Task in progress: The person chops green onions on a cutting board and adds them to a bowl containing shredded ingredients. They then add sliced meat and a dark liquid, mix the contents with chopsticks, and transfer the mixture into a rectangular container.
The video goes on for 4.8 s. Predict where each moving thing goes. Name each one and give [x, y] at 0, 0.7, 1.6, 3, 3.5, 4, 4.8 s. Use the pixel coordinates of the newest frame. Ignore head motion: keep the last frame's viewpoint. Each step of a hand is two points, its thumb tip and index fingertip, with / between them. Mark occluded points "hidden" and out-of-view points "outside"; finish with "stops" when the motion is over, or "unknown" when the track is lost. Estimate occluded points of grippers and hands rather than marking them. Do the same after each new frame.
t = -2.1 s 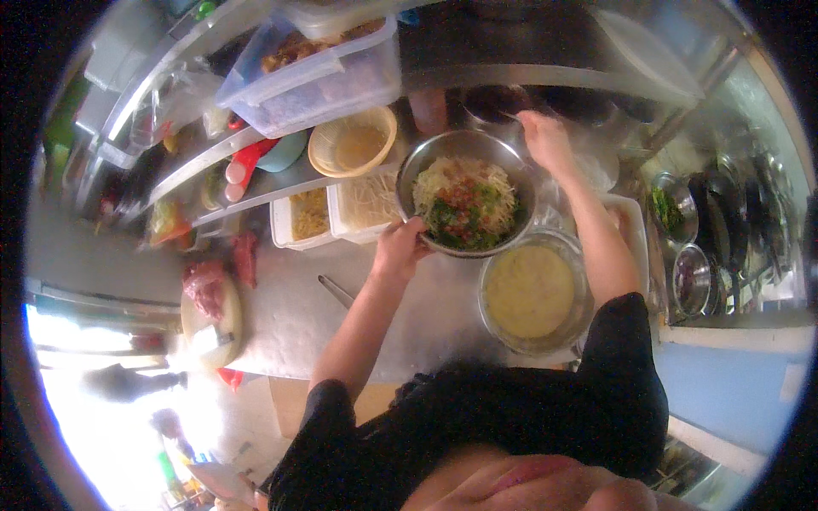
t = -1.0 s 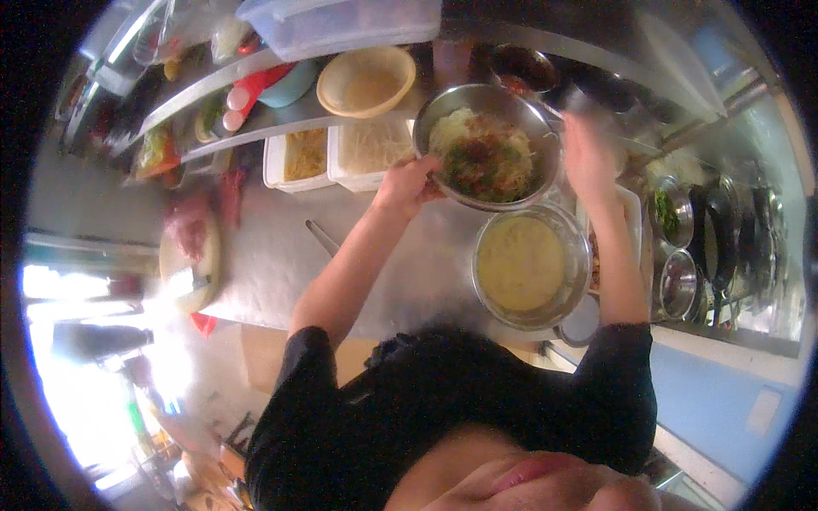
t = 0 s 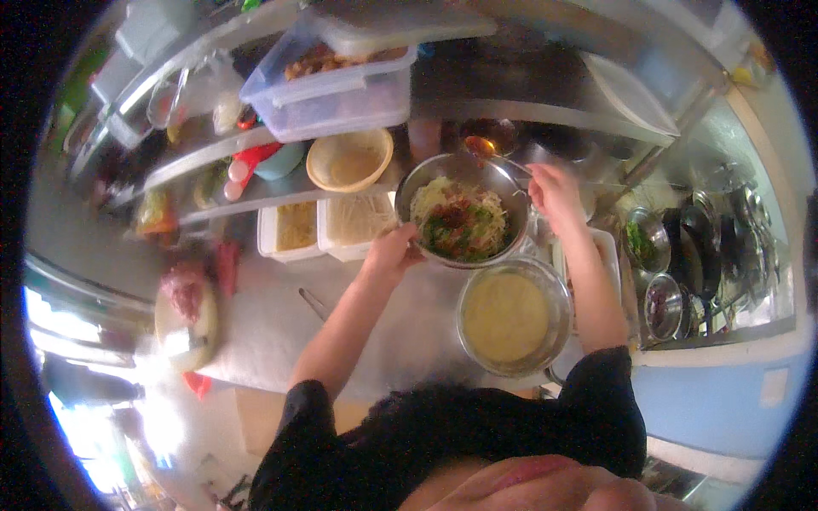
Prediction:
steel mixing bowl of noodles and herbs: [461, 211] [456, 209] [455, 210] [489, 238] [494, 235] [494, 234] [504, 231]
small long-handled metal ladle: [506, 160] [510, 230] [510, 154] [567, 149] [572, 152] [574, 152] [589, 147]
left hand: [414, 225]/[416, 223] [412, 229]/[411, 225] [406, 228]/[409, 226] [437, 248]/[438, 244] [443, 240]/[442, 239] [442, 243]/[444, 240] [455, 238]/[456, 237]
right hand: [537, 167]/[527, 166] [529, 247]/[527, 237] [530, 159]/[521, 159] [577, 146]/[575, 151] [588, 146]/[582, 153] [585, 148]/[581, 155] [601, 150]/[596, 153]

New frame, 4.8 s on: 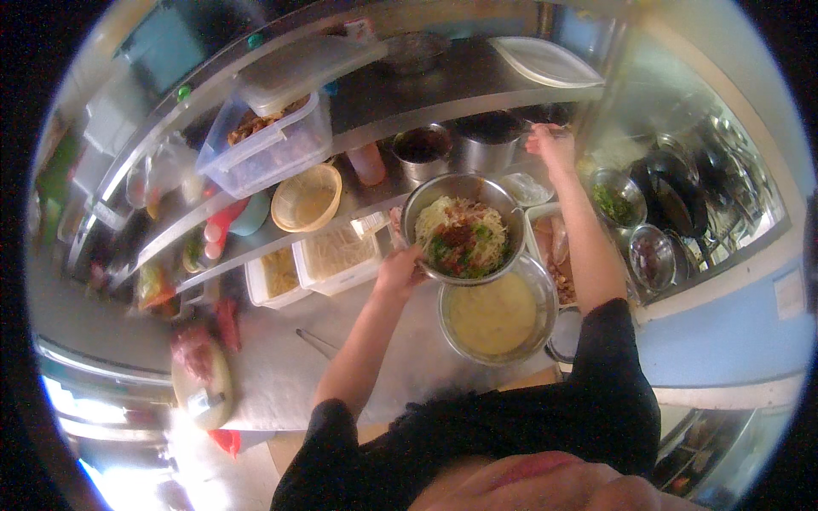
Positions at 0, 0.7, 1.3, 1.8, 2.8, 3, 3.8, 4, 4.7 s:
steel mixing bowl of noodles and herbs: [463, 229] [478, 214] [495, 216] [525, 204] [544, 189] [546, 188] [518, 217] [432, 293] [303, 399]
small long-handled metal ladle: [524, 125] [526, 136] [488, 234] [615, 137] [609, 102] [627, 119] [568, 121] hidden hidden
left hand: [419, 248]/[420, 247] [440, 231]/[439, 228] [451, 231]/[452, 227] [489, 222]/[485, 221] [510, 206]/[508, 207] [512, 203]/[511, 204] [480, 247]/[477, 248] [406, 341]/[407, 338] [310, 427]/[314, 426]
right hand: [536, 125]/[533, 129] [580, 131]/[570, 132] [561, 280]/[547, 268] [622, 150]/[614, 148] [603, 109]/[596, 110] [627, 124]/[619, 126] [589, 110]/[581, 109] [577, 103]/[567, 103] [387, 270]/[389, 264]

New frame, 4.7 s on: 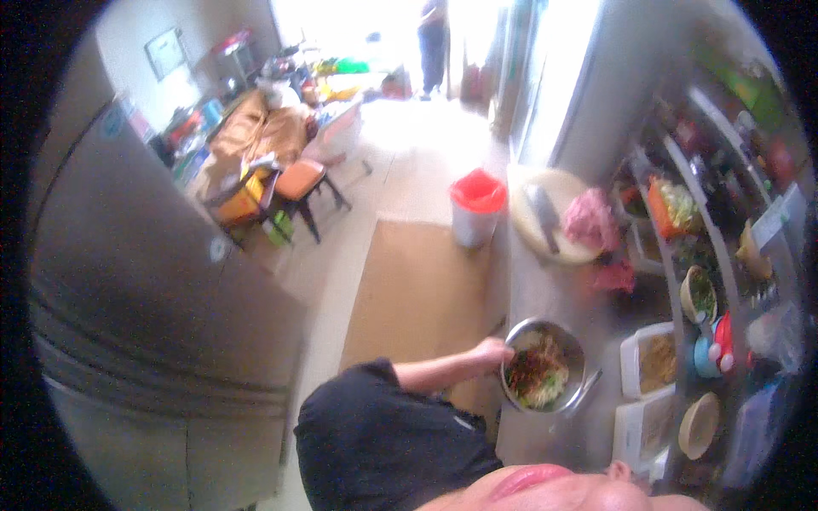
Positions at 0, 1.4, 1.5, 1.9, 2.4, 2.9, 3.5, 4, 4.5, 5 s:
steel mixing bowl of noodles and herbs: [543, 365] [567, 365] [568, 364] [566, 369] [566, 365] [567, 364] [568, 374] [573, 355] [566, 366] [571, 359]
metal tongs: [584, 390] [549, 399] [552, 398] [573, 388] [575, 392] [565, 384] [567, 386] [575, 364] [570, 365] [564, 365]
left hand: [511, 357]/[509, 360] [557, 334]/[552, 337] [558, 333]/[553, 336] [556, 336]/[551, 338] [560, 332]/[558, 332] [560, 330]/[558, 330] [559, 355]/[560, 352] [562, 334]/[559, 338] [552, 346]/[545, 344] [560, 332]/[555, 334]
right hand: [613, 467]/[613, 465] [544, 403]/[559, 400] [550, 394]/[562, 399] [573, 386]/[573, 393] [576, 391]/[572, 401] [566, 380]/[559, 388] [565, 378]/[574, 383] [578, 357]/[577, 368] [553, 360]/[564, 364] [575, 355]/[561, 374]

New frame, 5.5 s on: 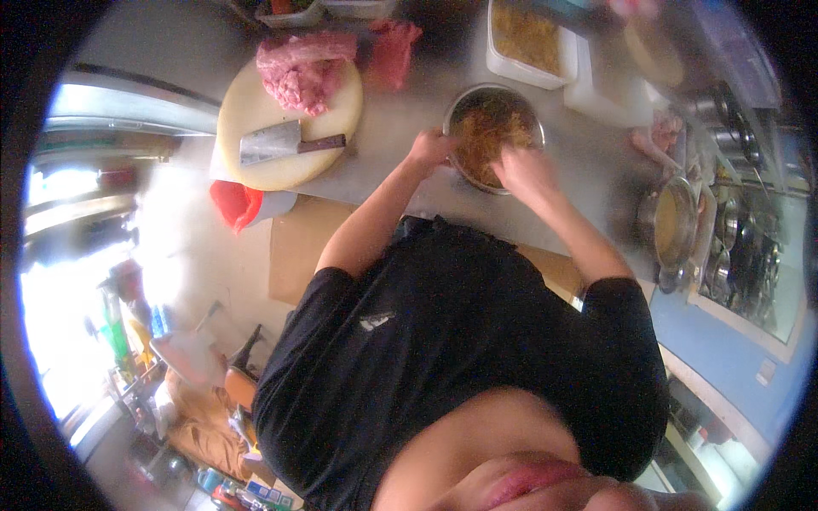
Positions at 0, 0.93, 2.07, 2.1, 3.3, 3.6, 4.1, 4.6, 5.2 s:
steel mixing bowl of noodles and herbs: [493, 138] [508, 144] [503, 141] [507, 145] [501, 127] [504, 127] [512, 136] [498, 134] [503, 140]
left hand: [458, 138]/[460, 140] [471, 138]/[467, 141] [471, 139]/[470, 141] [473, 141]/[473, 142] [475, 129]/[477, 125] [477, 129]/[476, 127] [482, 142]/[472, 147] [467, 133]/[466, 134] [469, 137]/[469, 137]
right hand: [495, 164]/[510, 164] [509, 153]/[523, 161] [508, 147]/[522, 151] [505, 147]/[519, 148] [509, 141]/[527, 140] [523, 140]/[538, 140] [501, 152]/[515, 149] [496, 157]/[517, 163] [505, 150]/[522, 159]

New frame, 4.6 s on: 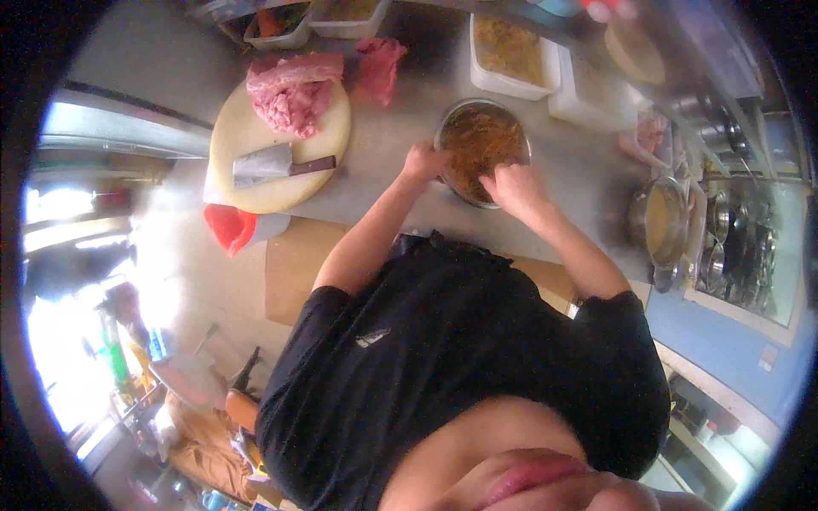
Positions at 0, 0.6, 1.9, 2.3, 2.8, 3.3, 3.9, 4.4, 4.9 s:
metal tongs: [487, 176] [489, 175] [524, 155] [508, 170] [503, 190] [518, 171] [526, 150] [502, 137] [506, 159]
left hand: [451, 154]/[450, 154] [454, 158]/[454, 157] [450, 162]/[450, 163] [445, 162]/[445, 162] [445, 160]/[446, 159] [454, 153]/[451, 151] [458, 158]/[453, 158] [455, 159]/[454, 161] [439, 169]/[441, 168]
right hand: [481, 176]/[503, 180] [489, 169]/[507, 176] [526, 158]/[549, 163] [511, 171]/[529, 170] [506, 194]/[521, 200] [518, 174]/[532, 183] [525, 154]/[544, 162] [512, 140]/[530, 154] [518, 160]/[531, 176]

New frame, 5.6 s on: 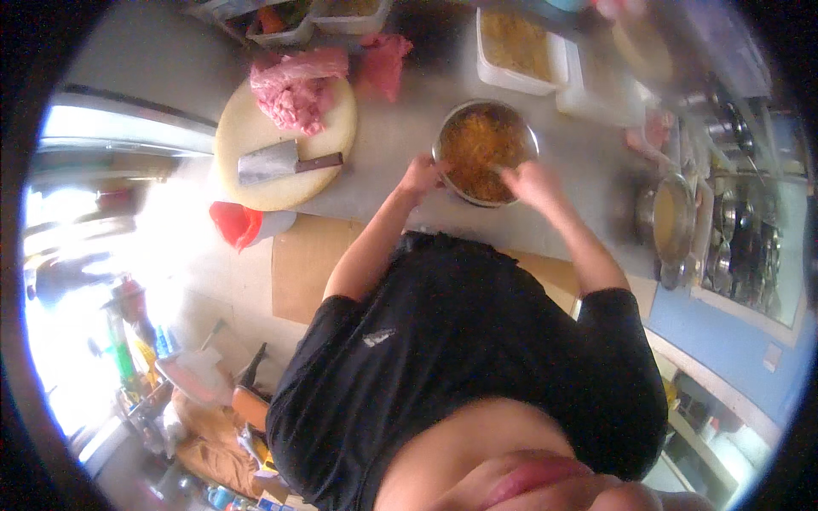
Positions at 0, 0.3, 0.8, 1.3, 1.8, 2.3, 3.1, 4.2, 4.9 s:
steel mixing bowl of noodles and herbs: [486, 152] [491, 160] [487, 136] [493, 135] [489, 139] [488, 134] [495, 140] [491, 133] [496, 152]
metal tongs: [501, 171] [485, 133] [491, 145] [499, 151] [501, 123] [503, 132] [517, 130] [512, 129] [486, 166]
left hand: [449, 163]/[450, 165] [453, 159]/[451, 158] [456, 149]/[447, 149] [465, 145]/[462, 140] [462, 142]/[462, 140] [459, 151]/[455, 154] [468, 141]/[465, 141] [462, 136]/[460, 140] [462, 148]/[462, 154]
right hand: [508, 169]/[527, 181] [492, 136]/[508, 128] [491, 141]/[506, 148] [496, 157]/[513, 161] [502, 132]/[523, 121] [500, 132]/[514, 132] [526, 130]/[546, 139] [509, 130]/[528, 136] [485, 175]/[501, 169]

